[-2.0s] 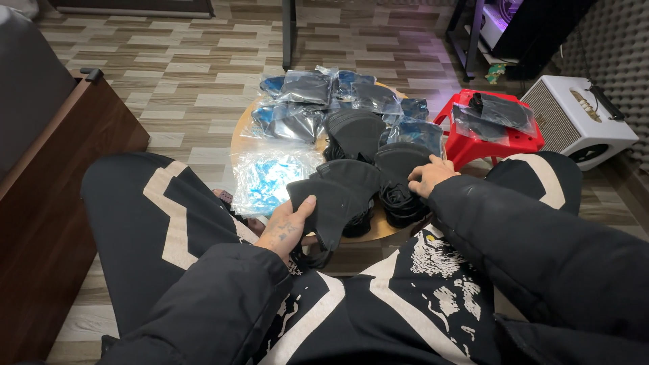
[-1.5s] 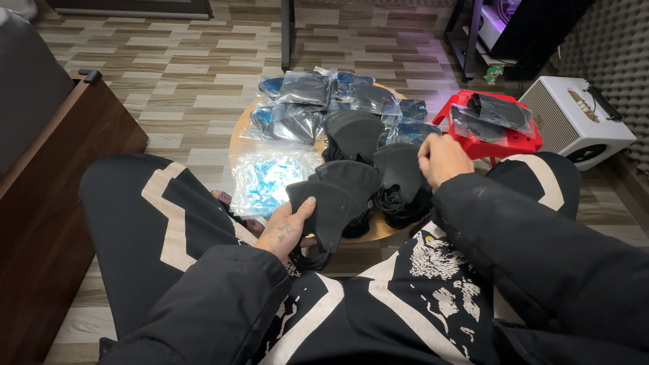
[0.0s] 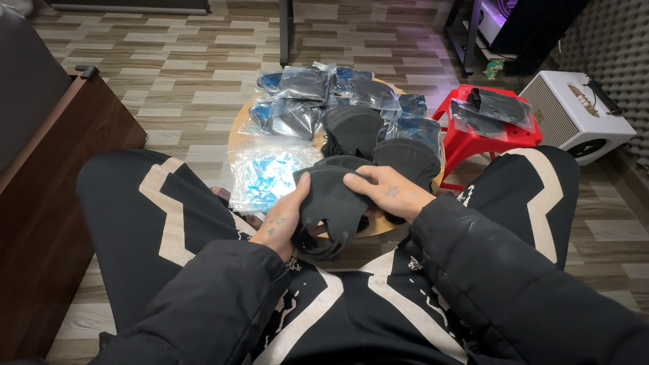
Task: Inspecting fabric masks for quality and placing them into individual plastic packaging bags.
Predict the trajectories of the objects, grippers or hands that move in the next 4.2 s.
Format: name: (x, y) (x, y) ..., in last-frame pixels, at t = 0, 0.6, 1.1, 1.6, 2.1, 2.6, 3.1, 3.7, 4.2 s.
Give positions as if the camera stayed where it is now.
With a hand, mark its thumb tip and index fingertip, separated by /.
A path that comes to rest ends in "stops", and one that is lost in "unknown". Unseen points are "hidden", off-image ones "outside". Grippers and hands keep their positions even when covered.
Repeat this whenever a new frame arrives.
stack of black fabric masks: (331, 201) (332, 197) (326, 195) (315, 196) (316, 198) (314, 195) (325, 200) (334, 203) (338, 197)
left hand: (312, 169)/(319, 185) (290, 159)/(314, 157) (322, 186)/(321, 198) (313, 188)/(307, 195) (316, 190)/(309, 195) (314, 187)/(309, 194) (328, 184)/(323, 187) (325, 176)/(328, 193) (298, 163)/(314, 156)
right hand: (343, 178)/(345, 190) (345, 169)/(344, 191) (358, 166)/(361, 171) (408, 182)/(409, 172) (416, 171)/(424, 167) (451, 146)/(449, 141) (360, 186)/(365, 181) (355, 184)/(364, 179) (357, 175)/(353, 195)

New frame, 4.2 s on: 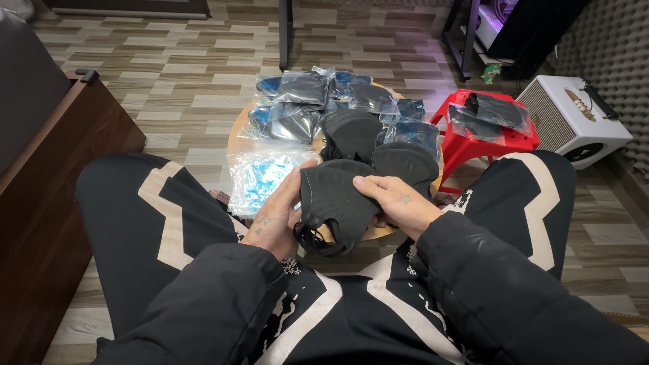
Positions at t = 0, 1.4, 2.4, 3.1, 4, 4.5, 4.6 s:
stack of black fabric masks: (337, 201) (341, 177) (407, 160) (404, 168) stops
clear plastic bag: (265, 177) (265, 177) (265, 177) (265, 177) (275, 181) stops
left hand: (297, 167)/(313, 160) (335, 178)/(336, 191) (264, 187)/(250, 183) (245, 210)/(257, 197) (251, 185)/(240, 173) (270, 183)/(259, 178) (267, 180)/(259, 172)
right hand: (356, 178)/(352, 199) (348, 165)/(347, 168) (424, 145)/(423, 147) (418, 151)/(418, 154) stops

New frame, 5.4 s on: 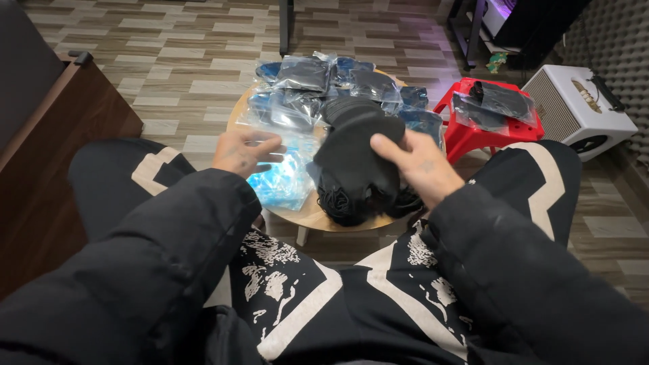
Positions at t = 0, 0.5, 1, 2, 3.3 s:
stack of black fabric masks: (360, 154) (366, 119) (371, 116) (345, 162) (312, 129)
clear plastic bag: (284, 147) (315, 148) (322, 147) (337, 165) (320, 121)
left hand: (285, 140)/(279, 138) (319, 149)/(314, 138) (323, 152)/(319, 129) (359, 166)/(356, 137) (314, 126)/(302, 129)
right hand: (366, 138)/(367, 138) (351, 104)/(357, 104) (357, 102)/(362, 102) (349, 160)/(342, 156) (382, 124)/(374, 133)

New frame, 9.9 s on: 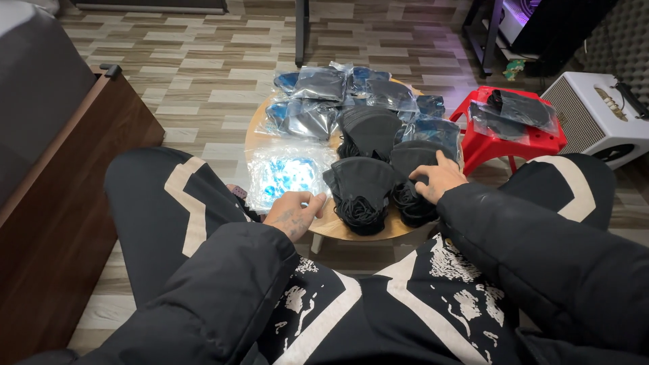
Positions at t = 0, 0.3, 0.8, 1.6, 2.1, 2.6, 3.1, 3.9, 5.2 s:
stack of black fabric masks: (419, 163) (419, 163) (417, 166) (424, 160) (363, 205) (322, 203) (325, 207) (327, 199) (359, 194)
left hand: (324, 193)/(321, 217) (326, 193)/(323, 217) (327, 196)/(323, 219) (329, 193)/(325, 214) (367, 181)/(346, 186) (317, 187)/(309, 193) (320, 191)/(312, 195) (325, 183)/(312, 192) (332, 170)/(335, 156)
right hand: (417, 183)/(412, 176) (418, 183)/(411, 178) (434, 169)/(439, 156) (449, 144)/(448, 135) (385, 185)/(378, 177) (432, 171)/(432, 168) (429, 182)/(426, 181) (387, 196)/(375, 193) (370, 177)/(363, 188)

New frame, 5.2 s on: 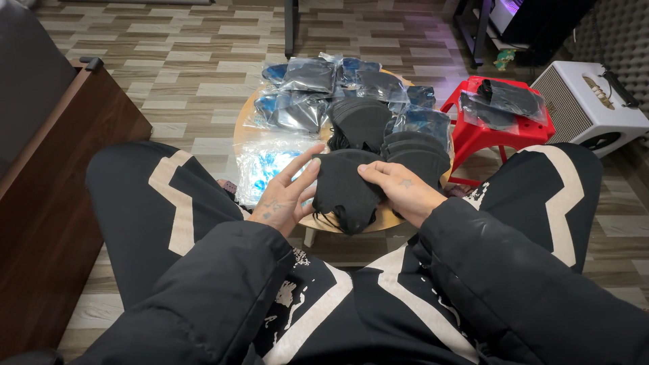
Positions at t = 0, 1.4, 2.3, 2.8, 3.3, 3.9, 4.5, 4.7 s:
stack of black fabric masks: (348, 185) (318, 199) (321, 195) (336, 195) (336, 197) (336, 190) (335, 185) (323, 191)
left hand: (321, 161)/(324, 147) (313, 190)/(303, 199) (319, 184)/(312, 191) (343, 181)/(336, 180) (332, 162)/(323, 183) (297, 150)/(315, 152) (323, 160)/(329, 169) (326, 181)/(312, 193)
right hand: (361, 168)/(354, 179) (423, 179)/(426, 171) (382, 163)/(380, 168) (366, 175)/(368, 172) (359, 176)/(360, 175) (354, 171)/(347, 182) (350, 162)/(347, 171) (365, 169)/(367, 170)

